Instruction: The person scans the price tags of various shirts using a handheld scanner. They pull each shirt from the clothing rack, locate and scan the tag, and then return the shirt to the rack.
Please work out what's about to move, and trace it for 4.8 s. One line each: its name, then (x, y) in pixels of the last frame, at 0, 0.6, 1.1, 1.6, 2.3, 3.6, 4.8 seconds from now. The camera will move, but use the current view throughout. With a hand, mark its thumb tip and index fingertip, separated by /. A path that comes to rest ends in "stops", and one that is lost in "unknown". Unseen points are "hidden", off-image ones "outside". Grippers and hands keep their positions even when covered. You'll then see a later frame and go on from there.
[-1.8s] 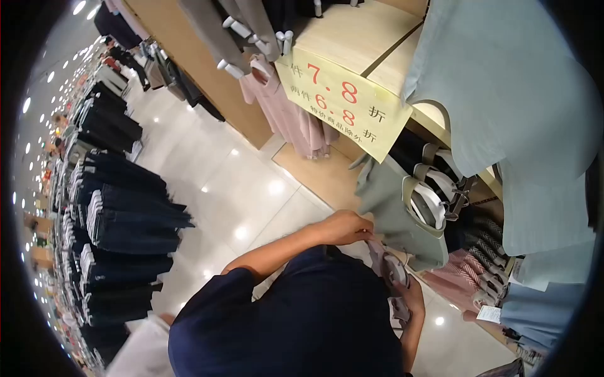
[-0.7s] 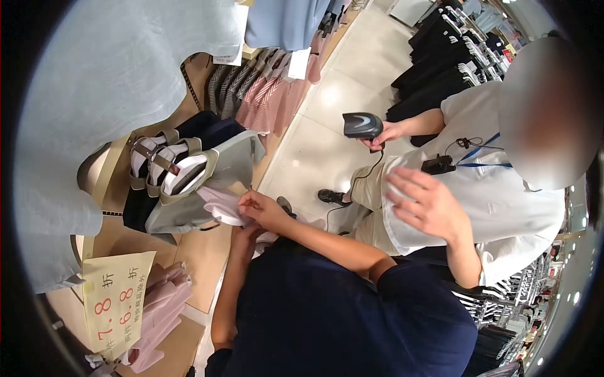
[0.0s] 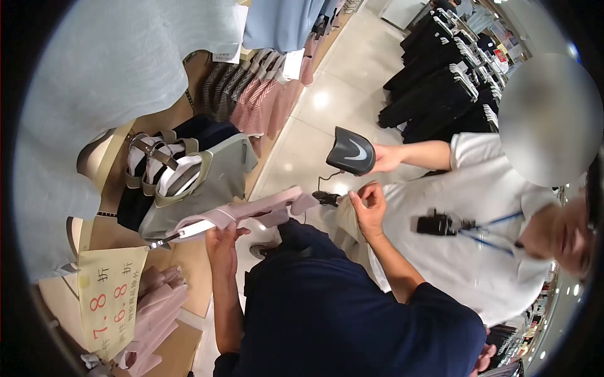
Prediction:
mauve polo shirt on white hanger: (241, 214) (187, 222) (185, 254) (217, 256) (224, 225) (248, 208) (228, 231)
black handheld barcode scanner: (351, 153) (341, 151) (239, 149) (252, 167) (228, 131) (236, 111) (263, 179)
left hand: (230, 224)/(227, 213) (175, 231)/(173, 225) (183, 256)/(193, 254) (232, 218)/(243, 224) (245, 226)/(236, 226) (234, 299)/(216, 314) (219, 263)/(206, 268)
right hand: (349, 193)/(362, 193) (312, 173)/(314, 171) (245, 180)/(234, 171) (258, 179)/(244, 175) (248, 156)/(241, 147) (248, 133)/(247, 126) (284, 193)/(274, 191)

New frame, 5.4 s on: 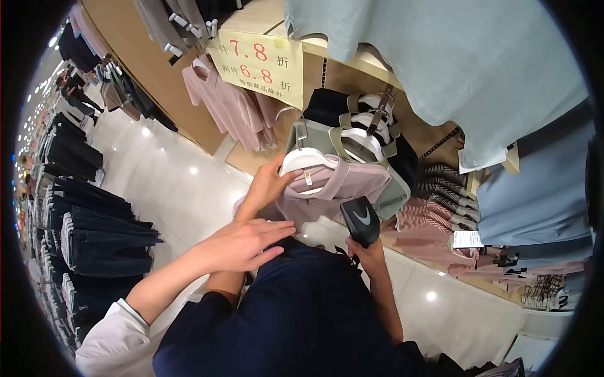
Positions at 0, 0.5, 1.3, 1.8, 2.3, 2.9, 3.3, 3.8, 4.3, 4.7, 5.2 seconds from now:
mauve polo shirt on white hanger: (328, 187) (323, 188) (317, 183) (319, 189) (327, 187) (329, 187) (327, 187) (329, 189) (324, 191) (320, 192) (322, 199)
black handheld barcode scanner: (361, 221) (365, 220) (363, 217) (369, 214) (377, 215) (380, 214) (380, 214) (433, 262) (421, 225) (405, 200) (397, 214)
left hand: (297, 172)/(294, 158) (297, 170)/(294, 156) (293, 169)/(291, 155) (304, 170)/(304, 157) (314, 170)/(315, 158) (320, 170)/(321, 158) (318, 172)/(318, 160) (312, 171)/(312, 160) (301, 171)/(301, 160) (279, 173)/(281, 163) (295, 181)/(300, 170)
right hand: (346, 242)/(349, 235) (350, 238)/(354, 231) (350, 236)/(353, 237) (356, 234)/(358, 227) (364, 233)/(366, 225) (366, 232)/(370, 226) (365, 231)/(369, 226) (412, 249)/(415, 250) (401, 225)/(412, 217) (384, 209)/(392, 200) (380, 224)/(386, 219)

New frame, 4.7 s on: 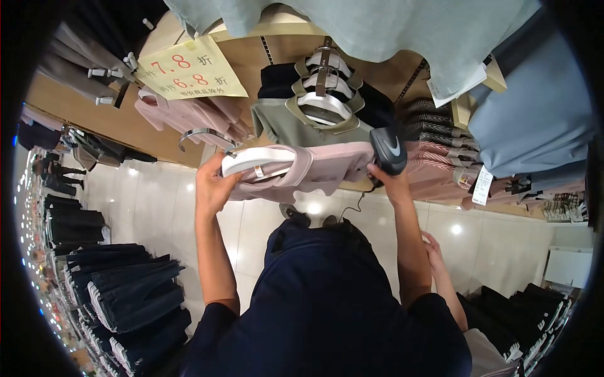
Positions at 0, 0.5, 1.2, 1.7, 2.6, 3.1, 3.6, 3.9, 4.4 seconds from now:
mauve polo shirt on white hanger: (297, 172) (302, 177) (278, 179) (298, 176) (331, 156) (324, 144) (322, 146) (340, 150) (340, 150)
black handheld barcode scanner: (388, 152) (385, 169) (370, 195) (382, 194) (413, 184) (428, 203) (414, 241) (406, 233) (405, 225)
left hand: (241, 173)/(239, 162) (263, 173)/(263, 160) (253, 193)/(259, 189) (278, 161)/(283, 141) (265, 161)/(258, 160) (359, 196)/(353, 193) (356, 177)/(357, 170) (361, 194)/(365, 190) (391, 198)/(386, 200)
right hand: (369, 169)/(374, 156) (370, 185)/(375, 178) (350, 199)/(362, 190) (356, 202)/(372, 198) (400, 196)/(403, 192) (415, 210)/(416, 208) (402, 249)/(405, 249) (397, 239)/(401, 237) (393, 233)/(402, 226)

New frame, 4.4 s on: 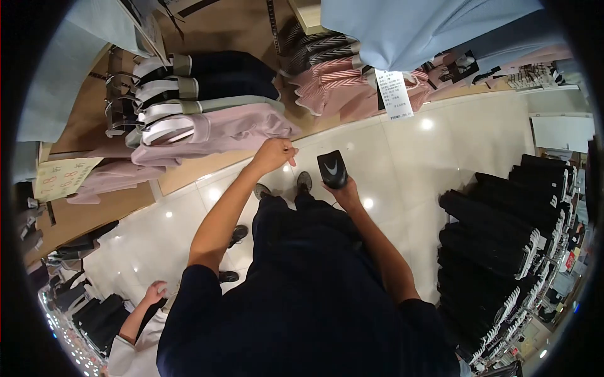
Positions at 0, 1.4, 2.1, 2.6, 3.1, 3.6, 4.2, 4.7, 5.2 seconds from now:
mauve polo shirt on white hanger: (215, 134) (204, 150) (196, 193) (211, 207) (218, 201) (215, 173) (217, 172) (211, 179) (227, 176)
black handheld barcode scanner: (332, 170) (286, 168) (220, 226) (229, 227) (202, 217) (231, 265) (231, 276) (263, 253) (270, 223)
left hand: (295, 152)/(291, 156) (222, 202)/(226, 180) (199, 230)/(197, 216) (162, 248)/(164, 241) (184, 240)/(192, 233) (175, 222)/(181, 216) (174, 224)/(177, 218) (167, 225)/(177, 226) (184, 232)/(193, 235)
right hand: (321, 186)/(330, 171) (283, 198)/(278, 179) (212, 255)/(208, 228) (218, 251)/(218, 224) (199, 246)/(199, 222) (234, 285)/(239, 279) (233, 299)/(234, 284) (253, 271)/(260, 260) (257, 241)/(258, 228)

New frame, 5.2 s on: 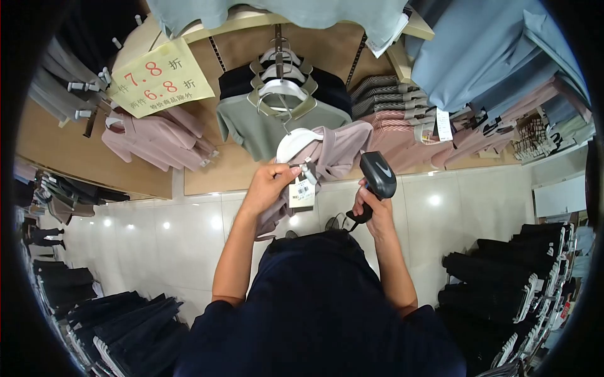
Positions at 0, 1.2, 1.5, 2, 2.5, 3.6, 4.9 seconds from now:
mauve polo shirt on white hanger: (313, 162) (361, 118) (359, 118) (376, 139) (380, 166) (399, 184) (482, 101)
black handheld barcode scanner: (377, 176) (394, 186) (407, 172) (425, 147) (402, 162) (353, 176) hidden
left hand: (297, 172)/(297, 182) (355, 138)/(352, 143) (353, 139)/(349, 144) (364, 154)/(360, 158) (376, 182)/(371, 178) (380, 206)/(373, 198) (273, 3)/outside
right hand: (363, 190)/(362, 183) (393, 206)/(390, 197) (401, 189)/(399, 189) (413, 160)/(413, 152) (400, 182)/(396, 172) (416, 183)/(413, 172) (514, 128)/(521, 116)

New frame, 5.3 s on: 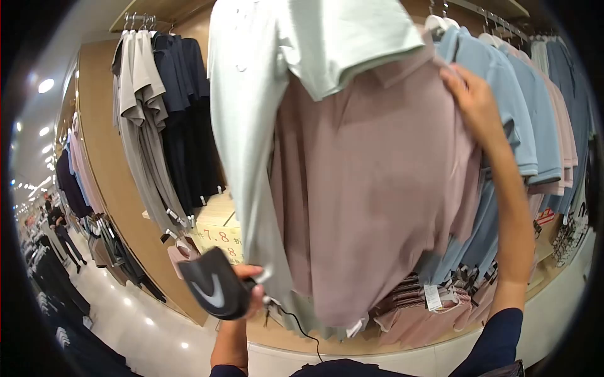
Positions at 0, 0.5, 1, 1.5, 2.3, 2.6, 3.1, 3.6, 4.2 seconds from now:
mauve polo shirt on white hanger: (382, 188) (457, 102) (320, 251) (315, 251) (304, 253) (304, 248) hidden hidden (261, 161)
black handheld barcode scanner: (216, 284) (242, 293) (228, 301) (226, 292) (229, 293) (234, 292) (232, 289) (236, 288) (261, 291)
pale mint polo shirt: (260, 94) (304, 131) stops
left hand: (263, 286)/(253, 271) (262, 316)/(265, 297) (245, 318)/(246, 308) (242, 309)/(243, 299) (245, 307)/(246, 300) (249, 307)/(249, 299) (248, 303)/(248, 296) (251, 301)/(251, 293) (270, 309)/(271, 303)
right hand: (447, 72)/(444, 76) outside (354, 34)/(369, 40) (440, 100)/(451, 101) (456, 67)/(465, 68) (460, 81)/(468, 79) (460, 61)/(468, 60) (461, 65)/(469, 62) (431, 252)/(437, 243)

